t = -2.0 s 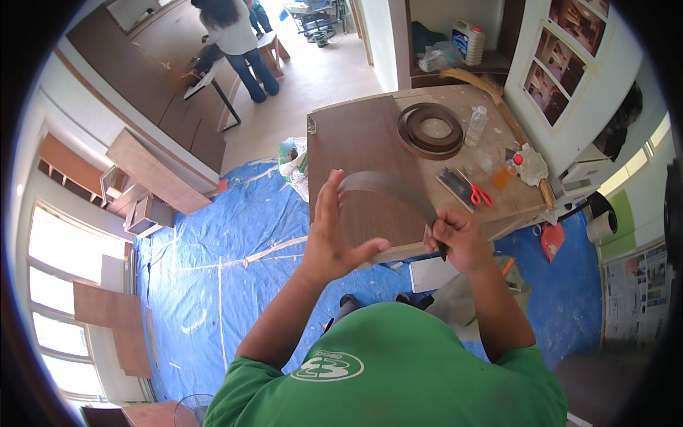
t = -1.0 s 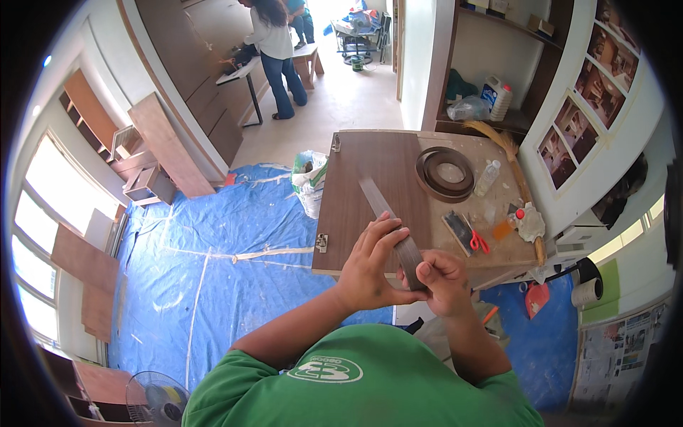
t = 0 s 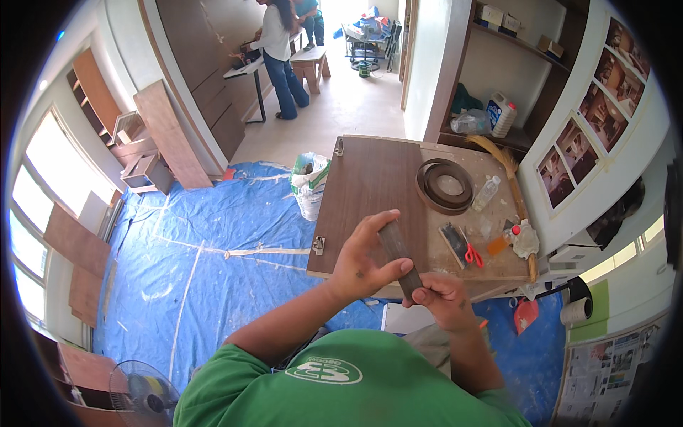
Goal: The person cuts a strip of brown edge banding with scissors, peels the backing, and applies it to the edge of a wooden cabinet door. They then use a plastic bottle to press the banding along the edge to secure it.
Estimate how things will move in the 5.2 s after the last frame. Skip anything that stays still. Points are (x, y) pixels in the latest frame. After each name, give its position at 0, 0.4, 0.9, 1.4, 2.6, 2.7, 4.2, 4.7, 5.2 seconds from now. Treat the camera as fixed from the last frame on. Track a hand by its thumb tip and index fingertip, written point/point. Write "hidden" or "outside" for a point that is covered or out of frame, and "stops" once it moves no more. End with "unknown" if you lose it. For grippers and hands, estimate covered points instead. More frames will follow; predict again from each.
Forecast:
brown edge banding strip: (395, 246) (413, 270) (372, 178) (417, 245) (324, 207) (312, 198) (263, 199) (255, 199) (257, 221)
left hand: (409, 267)/(394, 212) (423, 307)/(421, 241) (420, 301)/(412, 222) (418, 312)/(421, 250) (329, 296)/(329, 227) (319, 294)/(318, 220) (274, 262)/(266, 205) (267, 258)/(264, 200) (274, 252)/(263, 202)
right hand: (412, 297)/(409, 298) (419, 299)/(426, 300) (420, 288)/(426, 297) (418, 305)/(431, 306) (316, 281)/(316, 286) (305, 278)/(306, 282) (243, 235)/(257, 244) (246, 235)/(256, 243) (246, 228)/(258, 236)

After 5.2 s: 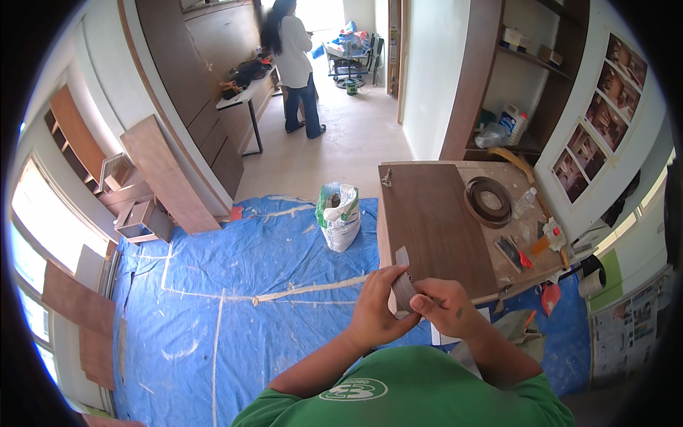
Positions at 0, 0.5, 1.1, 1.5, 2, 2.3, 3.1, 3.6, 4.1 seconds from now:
brown edge banding strip: (403, 286) (392, 247) (411, 257) (417, 270) (400, 281) (396, 288) (385, 296) (398, 322) (402, 327)
left hand: (418, 311)/(405, 265) (424, 312)/(393, 240) (425, 316)/(414, 248) (424, 314)/(417, 259) (415, 319)/(399, 244) (405, 331)/(404, 253) (402, 316)/(386, 268) (389, 314)/(402, 283) (392, 309)/(418, 290)
right hand: (411, 299)/(411, 302) (416, 299)/(422, 303) (425, 317)/(431, 318) (419, 317)/(425, 315) (411, 320)/(415, 318) (410, 332)/(411, 329) (422, 322)/(427, 329) (421, 343)/(438, 348) (434, 343)/(444, 349)

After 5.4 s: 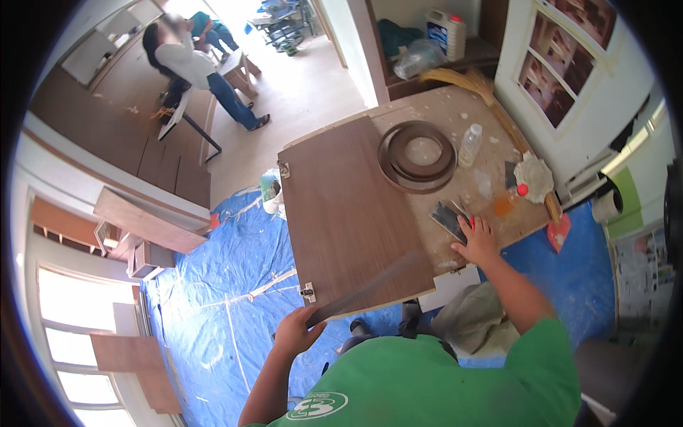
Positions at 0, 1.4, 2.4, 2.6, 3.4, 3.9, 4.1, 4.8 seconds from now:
brown edge banding strip: (365, 288) (343, 323) (357, 300) (368, 270) (451, 250) (444, 250) (448, 248) (415, 254)
red scissors and sanding block: (457, 221) (421, 151) (433, 156) stops
red-capped plastic bottle of amber liquid: (508, 203) (508, 203) (508, 203) (508, 203) (508, 209) (526, 240) (536, 243) (541, 254)
left hand: (326, 324)/(318, 312) (322, 366)/(311, 355) (334, 347)/(327, 333) (353, 322)/(348, 298) (421, 296)/(425, 267) (411, 300)/(415, 271) (407, 294)/(418, 265) (381, 308)/(387, 278)
right hand: (455, 245)/(461, 215) (422, 165)/(427, 150) (463, 206)/(460, 212) (507, 227)/(499, 232) (515, 194)/(500, 198) (534, 230)/(523, 226) (542, 237)/(534, 230) (548, 256)/(536, 248)

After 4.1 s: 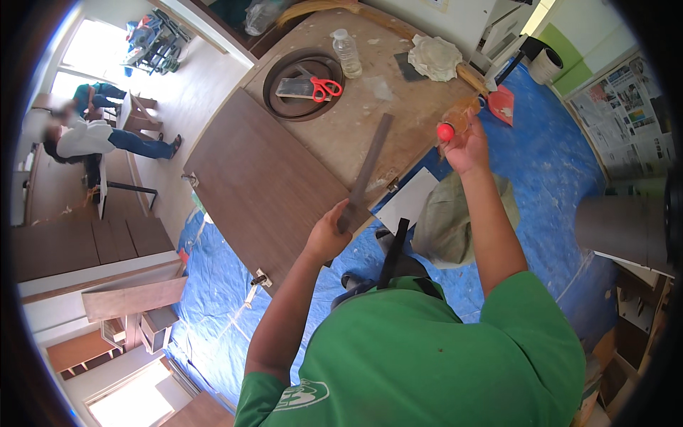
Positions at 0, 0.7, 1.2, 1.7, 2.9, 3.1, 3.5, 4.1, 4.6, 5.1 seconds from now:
brown edge banding strip: (368, 169) (337, 191) (371, 176) (380, 169) (374, 167) (373, 167) (372, 166) (374, 168) (376, 170) (377, 172)
red-capped plastic bottle of amber liquid: (459, 120) (474, 133) (472, 145) (469, 131) (461, 118) (461, 117) (457, 117) (451, 118) (438, 119) (432, 114)
left hand: (349, 235)/(346, 200) (329, 261)/(319, 229) (344, 243)/(341, 209) (343, 220)/(349, 190) (342, 214)/(350, 187) (341, 214)/(351, 187) (340, 208)/(350, 186) (341, 213)/(350, 187) (346, 215)/(354, 187) (345, 219)/(355, 189)
right hand: (469, 111)/(457, 108) (487, 129)/(468, 125) (487, 148)/(467, 136) (469, 127)/(463, 125) (460, 108)/(458, 113) (459, 108)/(457, 113) (451, 109)/(455, 111) (438, 115)/(449, 111) (421, 122)/(429, 117) (417, 118)/(425, 116)

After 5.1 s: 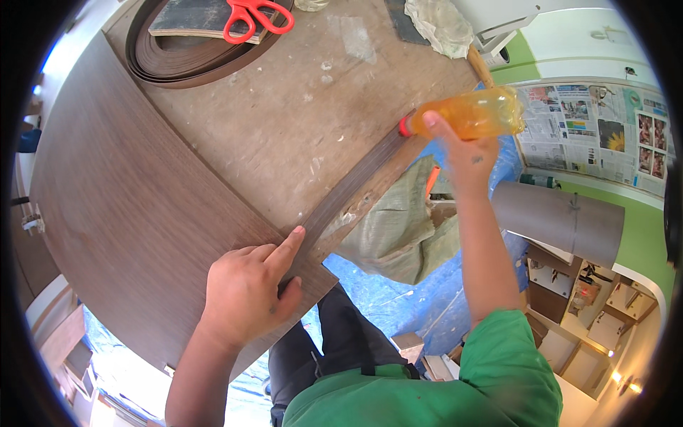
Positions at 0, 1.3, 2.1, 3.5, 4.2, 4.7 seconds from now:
red-capped plastic bottle of amber liquid: (465, 115) (461, 114) (470, 116) (418, 167) (412, 175) (447, 149)
right hand: (429, 110)/(439, 109) (424, 110)/(436, 106) (432, 114)/(444, 112) (379, 163)/(392, 147) (374, 169)/(388, 157) (396, 160)/(410, 143)

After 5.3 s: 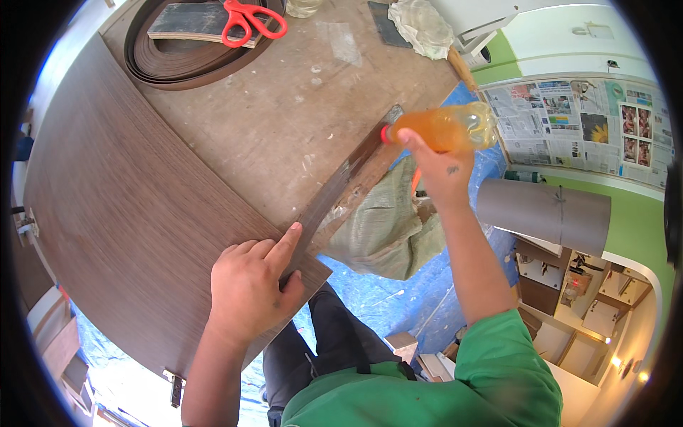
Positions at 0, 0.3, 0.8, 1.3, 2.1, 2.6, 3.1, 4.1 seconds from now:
red-capped plastic bottle of amber liquid: (441, 129) (394, 201) (395, 188) (419, 132) (409, 147) (398, 181) (421, 148) (429, 132)
right hand: (396, 143)/(405, 133) (348, 203)/(360, 186) (359, 178)/(373, 163) (363, 155)/(375, 139) (367, 153)/(379, 148) (356, 177)/(365, 166) (372, 162)/(382, 145) (386, 141)/(397, 131)

